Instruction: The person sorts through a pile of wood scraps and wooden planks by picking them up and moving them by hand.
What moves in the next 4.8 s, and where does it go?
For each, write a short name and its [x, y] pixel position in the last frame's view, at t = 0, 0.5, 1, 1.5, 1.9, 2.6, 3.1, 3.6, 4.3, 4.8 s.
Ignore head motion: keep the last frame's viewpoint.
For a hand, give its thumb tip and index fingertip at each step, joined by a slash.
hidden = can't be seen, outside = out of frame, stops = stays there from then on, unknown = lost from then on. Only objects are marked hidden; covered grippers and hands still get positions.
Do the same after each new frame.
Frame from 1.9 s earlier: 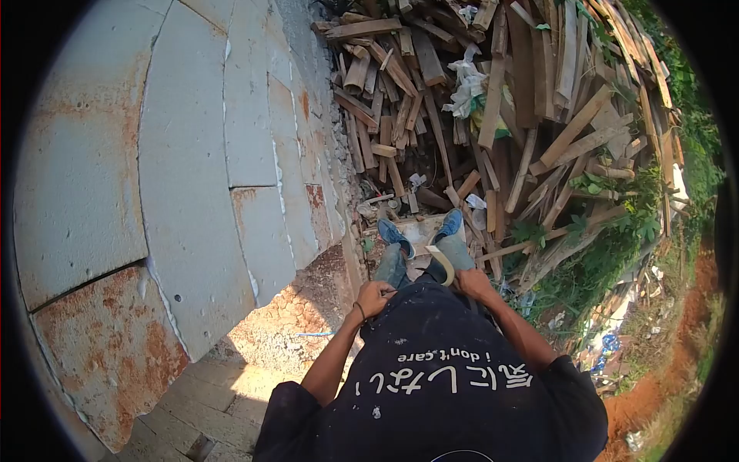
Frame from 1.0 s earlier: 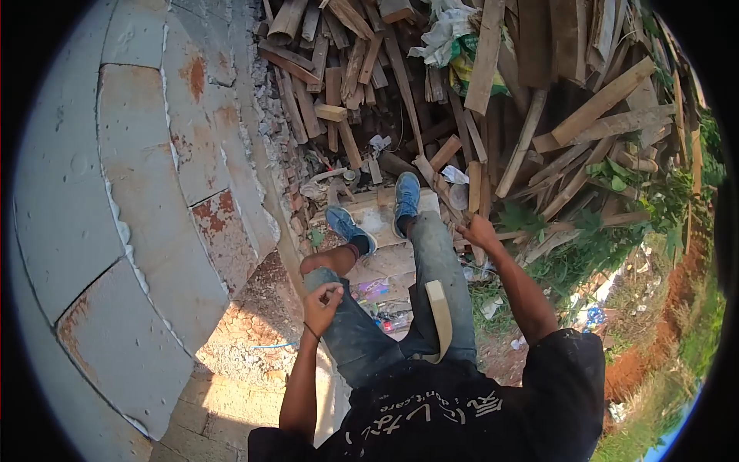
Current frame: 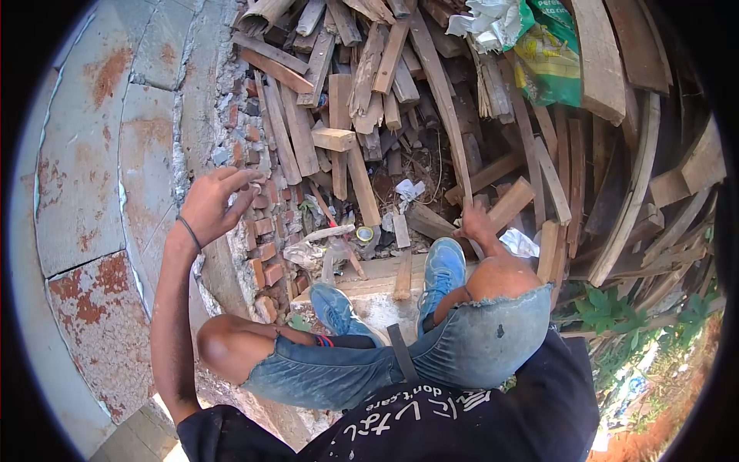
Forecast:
bundle of weathered gray-brown wood pieces: [436, 223] [455, 227] [552, 318] [610, 291] outside [224, 129] [253, 96] [301, 89] [324, 80] [413, 128]
wide brown wooden offcuts: hidden hidden hidden [600, 409] [544, 329] [507, 284] [532, 287] [579, 383] hidden hidden
left hand: [254, 193]/[258, 175] [219, 218]/[222, 202] [245, 184]/[256, 162] [498, 252]/[531, 190] [456, 119]/[457, 81] [258, 121]/[235, 110] [294, 105]/[274, 88] [322, 91]/[298, 63] [341, 94]/[298, 33] [321, 101]/[351, 90]
right hand: [454, 235]/[466, 205] [478, 240]/[483, 218] [538, 335]/[552, 305] [617, 357]/[662, 347] unknown

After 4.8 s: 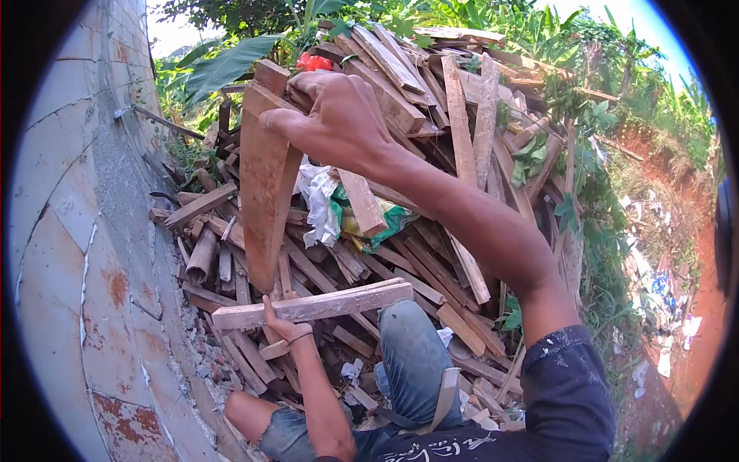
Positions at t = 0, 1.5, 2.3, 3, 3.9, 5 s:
bundle of weathered gray-brown wood pieces: [309, 305] [430, 130] [440, 242] hidden hidden hidden
wide brown wooden offcuts: [268, 173] [553, 48] hidden hidden hidden hidden
short square wooden beam: hidden hidden hidden hidden [481, 382] [414, 276]
left hand: [262, 299]/[271, 294] [470, 154]/[446, 129] [466, 243]/[449, 224] [356, 213]/[335, 190] [233, 323]/[229, 318] [316, 307]/[315, 307]
right hand: [275, 123]/[303, 110] [577, 108]/[569, 105] [461, 319]/[447, 325] [583, 32]/[562, 29] [456, 379]/[456, 372] [419, 285]/[427, 260]

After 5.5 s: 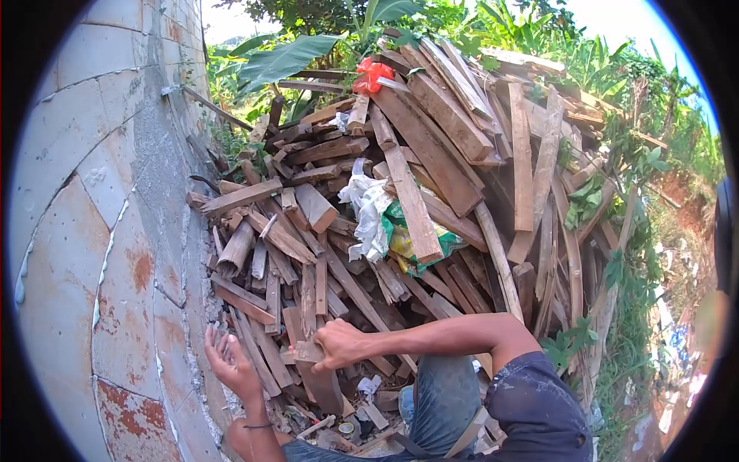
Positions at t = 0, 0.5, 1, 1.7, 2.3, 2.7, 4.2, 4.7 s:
short square wooden beam: [319, 375] outside hidden hidden hidden hidden hidden hidden
short light tan plank: [497, 361] [497, 361] [497, 361] [492, 362] [472, 323] hidden hidden hidden
crumpled white paper scrap: [464, 372] [464, 372] [464, 372] [463, 370] [466, 337] hidden hidden hidden
rough reddish-brown plank: [492, 393] [492, 393] [492, 393] [492, 393] [492, 393] [492, 393] [470, 225] [429, 194]
left hand: [235, 338]/[217, 325] [225, 340]/[204, 333] [234, 323]/[223, 313] [239, 368]/[231, 356] [252, 355]/[251, 348] [253, 369]/[253, 364] [385, 310]/[367, 327] [412, 177]/[414, 173]
right hand: [319, 370]/[331, 347] [567, 21]/[582, 48] [482, 373]/[483, 365] [478, 345]/[487, 336] [476, 297]/[484, 291] [540, 255]/[535, 249] [482, 189]/[477, 152] [380, 210]/[381, 173]

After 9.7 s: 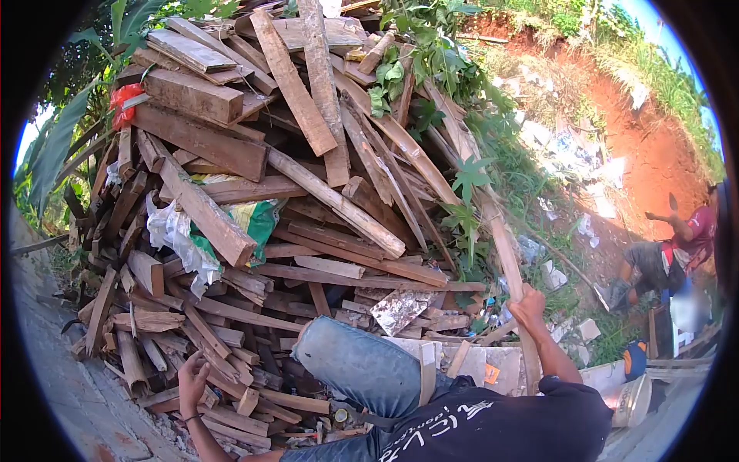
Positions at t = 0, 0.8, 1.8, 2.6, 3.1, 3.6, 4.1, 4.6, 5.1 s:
long thin wooden pole: [494, 219] [593, 172] outside [490, 79] hidden hidden hidden hidden hidden
long plank with attached batten: [202, 206] [202, 206] [202, 206] [202, 206] [202, 206] [202, 206] [202, 206] [197, 208] [253, 234]
left hand: [206, 366]/[199, 351] [235, 355]/[230, 345] [244, 375]/[241, 365] [256, 384]/[253, 374] [258, 409]/[253, 400] [210, 401]/[203, 388] [201, 422]/[191, 410] [218, 440]/[209, 429] [217, 420]/[207, 409]
right hand: [518, 295]/[526, 288] [590, 342]/[593, 334] unknown

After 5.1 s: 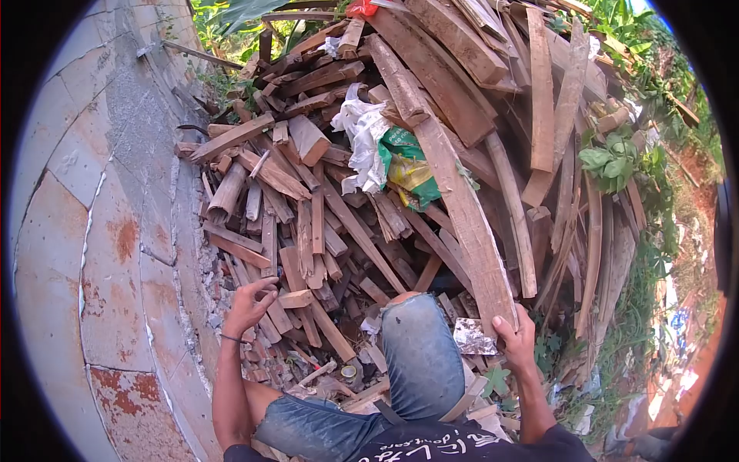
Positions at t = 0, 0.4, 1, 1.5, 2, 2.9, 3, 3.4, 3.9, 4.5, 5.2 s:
long plank with attached batten: [453, 185] [463, 195] [445, 194] [620, 129] hidden hidden hidden hidden hidden hidden hidden
stained white tile: [475, 336] [475, 336] [475, 336] [475, 336] [475, 336] [475, 336] [475, 336] [481, 335] [479, 336] [491, 324] [476, 317]
left hand: [276, 294]/[276, 279] [399, 165]/[406, 174] [463, 220]/[457, 204] [648, 171]/[611, 106] [442, 189]/[424, 153] [230, 298]/[228, 285] [227, 294]/[224, 285] [243, 314]/[238, 305] [224, 346]/[217, 338] [238, 332]/[231, 320] [255, 315]/[254, 299]
right hand: [496, 319]/[499, 306] [526, 398]/[542, 379] [470, 399]/[480, 389] [514, 363]/[513, 352] unknown

